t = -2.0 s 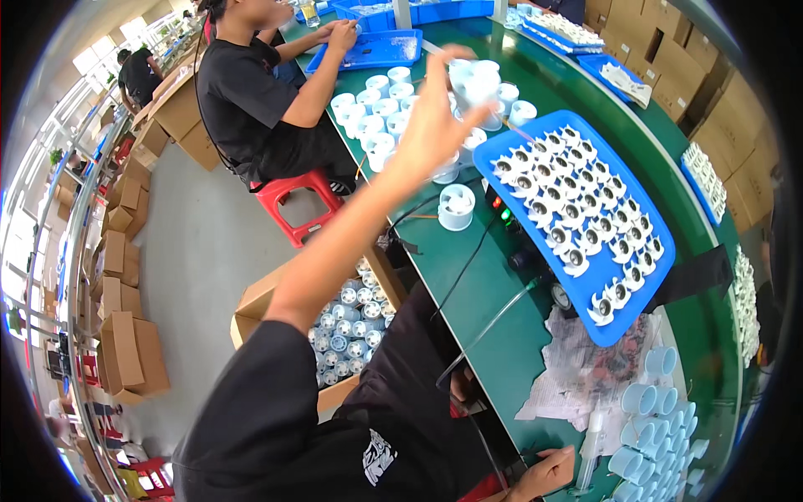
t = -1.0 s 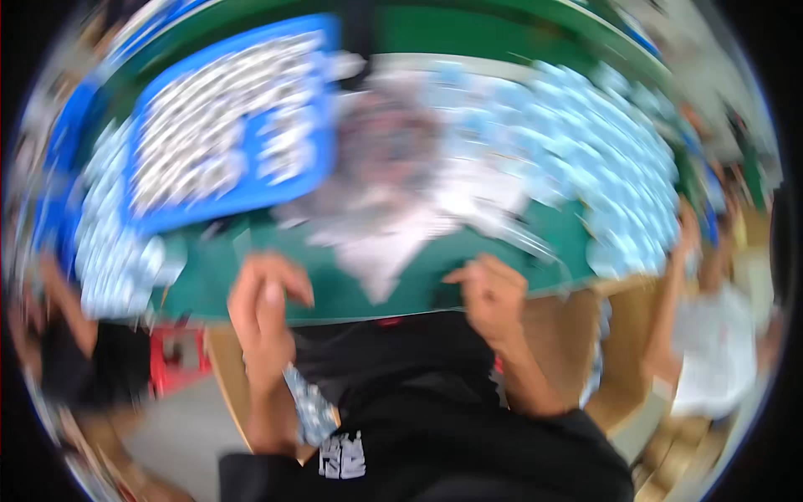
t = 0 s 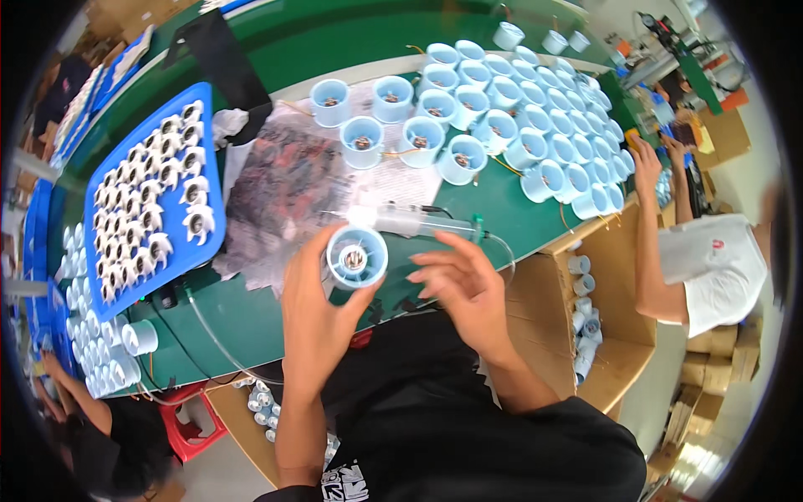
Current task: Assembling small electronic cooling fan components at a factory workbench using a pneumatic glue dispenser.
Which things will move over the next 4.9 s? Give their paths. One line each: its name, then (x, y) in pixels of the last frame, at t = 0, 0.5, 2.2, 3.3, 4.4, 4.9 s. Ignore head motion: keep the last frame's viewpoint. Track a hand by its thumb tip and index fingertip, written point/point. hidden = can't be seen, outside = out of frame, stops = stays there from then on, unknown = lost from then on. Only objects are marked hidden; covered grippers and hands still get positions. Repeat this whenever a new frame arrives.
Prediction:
light blue fan housing: (356, 257) (423, 290) hidden (366, 270) (369, 271) (363, 274)
clear glue dispenser syringe: (412, 222) (475, 276) (419, 284) (383, 212) stops
white fan impeller: hidden hidden hidden (172, 170) (158, 168) (358, 268)
left hand: (384, 285)/(349, 231) (446, 317)/(422, 247) unknown
right hand: (431, 281)/(421, 250) (425, 276)/(421, 233) (458, 290)/(433, 251) (456, 200)/(423, 219) (185, 182)/(180, 177) (381, 252)/(382, 256)

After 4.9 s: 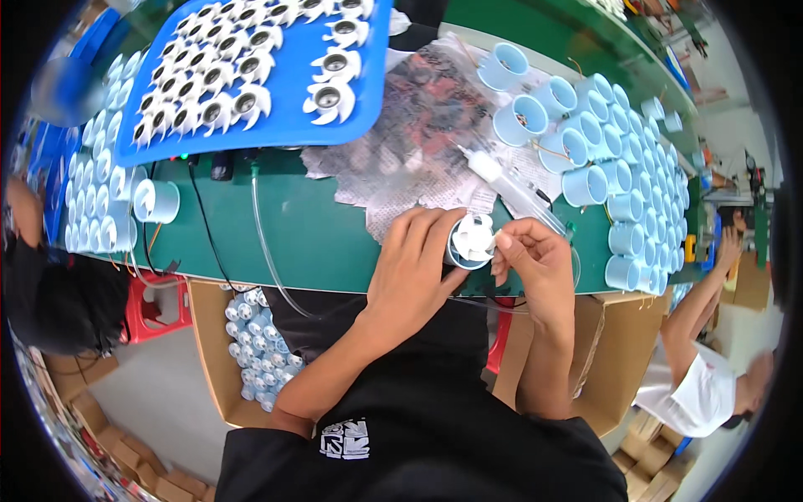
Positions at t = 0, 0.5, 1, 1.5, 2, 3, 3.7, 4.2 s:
light blue fan housing: (469, 245) (467, 250) (442, 240) (62, 109) hidden hidden hidden hidden
light blue fan housing: hidden hidden hidden hidden hidden (536, 225) (538, 322) (475, 240)
clear glue dispenser syringe: (517, 195) (517, 195) (517, 195) (517, 195) (517, 195) (517, 195) (577, 286) (573, 280)
white fan impeller: (473, 237) (465, 250) (439, 242) (67, 99) hidden hidden hidden hidden
left hand: (455, 271)/(461, 212) (453, 276)/(459, 217) (445, 270)/(442, 225) unknown
right hand: (504, 234)/(499, 237) (495, 255)/(494, 255) (519, 233)/(515, 266) (486, 261)/(487, 280) (479, 270)/(483, 291) (539, 286)/(551, 265) (552, 291)/(548, 239) (576, 301)/(559, 254)

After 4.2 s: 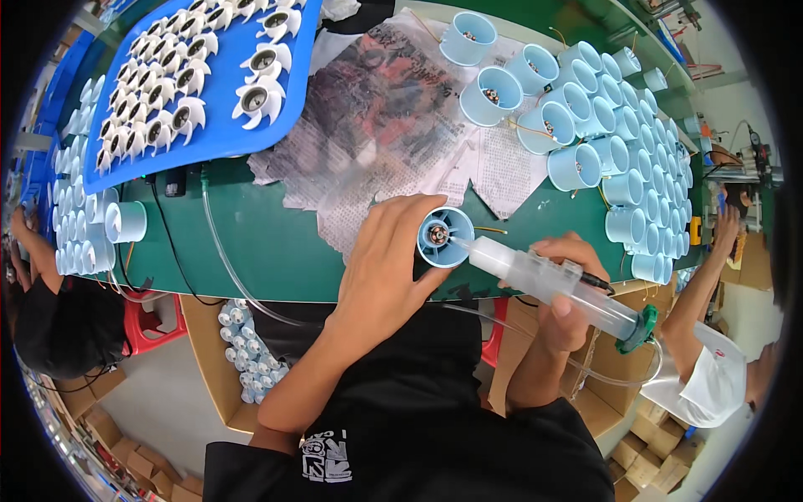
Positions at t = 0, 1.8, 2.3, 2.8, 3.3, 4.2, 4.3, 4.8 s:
light blue fan housing: (444, 237) (433, 240) (431, 233) (419, 233) (416, 243) (440, 237) (400, 241) (94, 330)
clear glue dispenser syringe: (555, 286) (498, 186) stops
white fan impeller: (188, 79) (188, 79) (182, 77) (317, 129) (409, 242) (418, 249) (378, 262) (90, 332)
left hand: (449, 263)/(442, 202) (437, 270)/(412, 202) (435, 263)/(413, 201) (424, 259)/(396, 196) (417, 268)/(399, 198) (447, 269)/(426, 219) (429, 283)/(399, 228) (107, 334)/(79, 336)
right hand: (562, 308)/(543, 248) (525, 218)/(489, 252) (233, 72)/(215, 75) (385, 111)/(392, 109) (445, 227)/(445, 234) (550, 208)/(539, 244) (546, 208)/(531, 247) (503, 215)/(499, 246)

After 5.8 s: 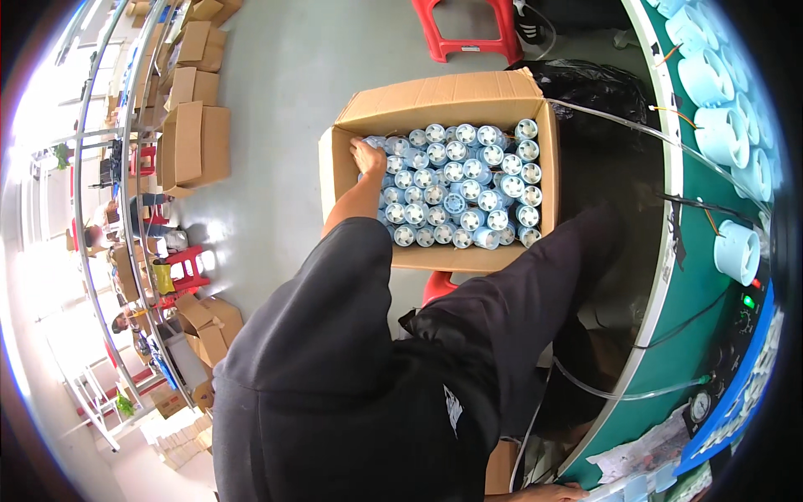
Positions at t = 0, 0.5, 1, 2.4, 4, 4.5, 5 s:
light blue fan housing: hidden hidden outside outside hidden (585, 481) (600, 467)
clear glue dispenser syringe: (599, 498) (599, 498) (599, 498) outside outside outside outside
left hand: (380, 149)/(360, 139) (397, 153)/(392, 138) (551, 453)/(552, 451) outside unknown
right hand: (586, 497)/(563, 492) (559, 483)/(556, 480) outside outside/(590, 501) outside outside outside/(578, 487)

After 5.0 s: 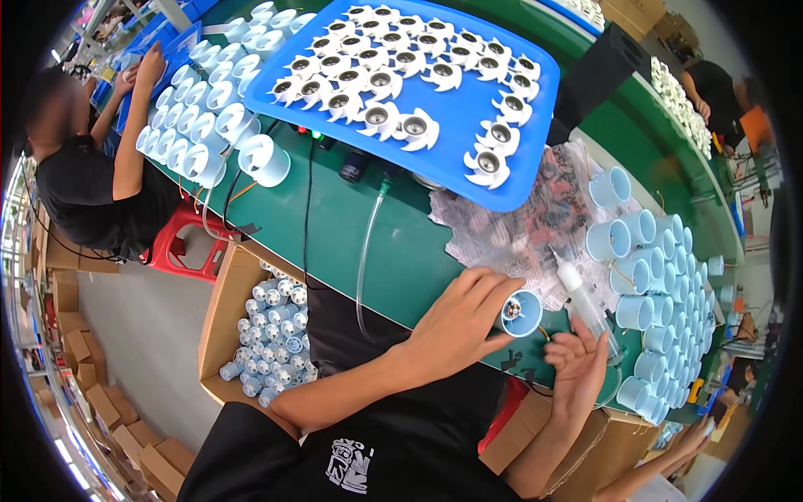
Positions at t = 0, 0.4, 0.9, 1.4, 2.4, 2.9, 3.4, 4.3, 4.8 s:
light blue fan housing: (518, 312) (520, 311) (519, 308) (519, 314) (519, 313) (523, 312) (296, 377) (250, 381) hidden
white fan impeller: (443, 73) (443, 73) (535, 181) (524, 313) (521, 313) (517, 317) (290, 378) hidden hidden
left hand: (506, 336)/(521, 281) (511, 334)/(525, 285) (508, 329)/(521, 279) (503, 335)/(523, 284) (506, 335)/(524, 284) (512, 334)/(525, 295) (316, 386)/(283, 369) (267, 364)/(258, 357) (310, 252)/(271, 212)
right hand: (605, 332)/(574, 330) (474, 122)/(470, 107) (560, 184)/(561, 185) (541, 313)/(541, 315) (541, 319)/(537, 315) (588, 306)/(570, 328) (591, 302)/(570, 321) (416, 267)/(408, 243) (349, 222)/(317, 190)

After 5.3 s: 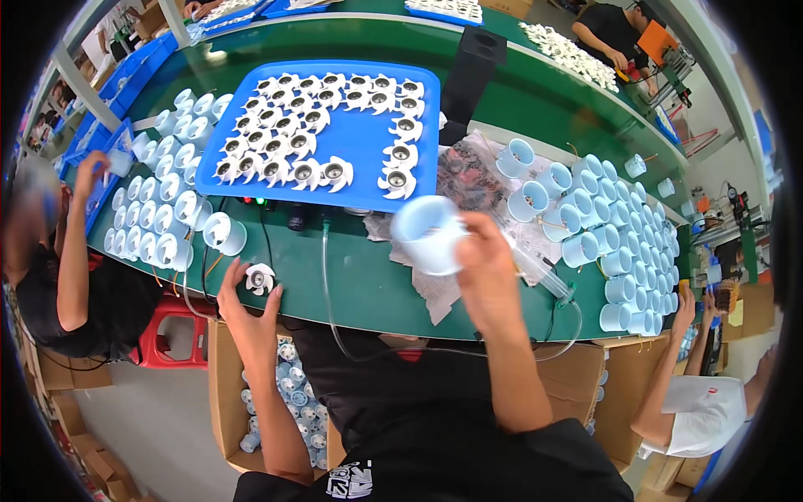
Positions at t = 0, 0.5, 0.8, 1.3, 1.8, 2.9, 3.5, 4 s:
light blue fan housing: (430, 235) (575, 148) (549, 137) (543, 152) stops
light blue fan housing: (615, 318) (615, 318) (615, 318) (615, 318) (612, 323) (554, 279) (543, 350) (497, 305)
clear glue dispenser syringe: (537, 270) (537, 270) (537, 270) (537, 270) (537, 270) (537, 270) (571, 285) (569, 292)
white fan impeller: (260, 279) (251, 279) (249, 282) (363, 231) (409, 270) (395, 273) stops
left hand: (276, 292)/(237, 261) (268, 284)/(237, 255) (267, 287)/(233, 259) (373, 252)/(363, 196) (407, 290)/(417, 249) (559, 305)/(547, 260) (538, 370)/(551, 320) (496, 326)/(496, 282)
right hand: (444, 248)/(439, 217) (593, 149)/(571, 114) (546, 141)/(552, 119) (585, 171)/(589, 129) (602, 342)/(606, 339) (559, 313)/(544, 295) (592, 309)/(582, 271) (609, 314)/(602, 273)

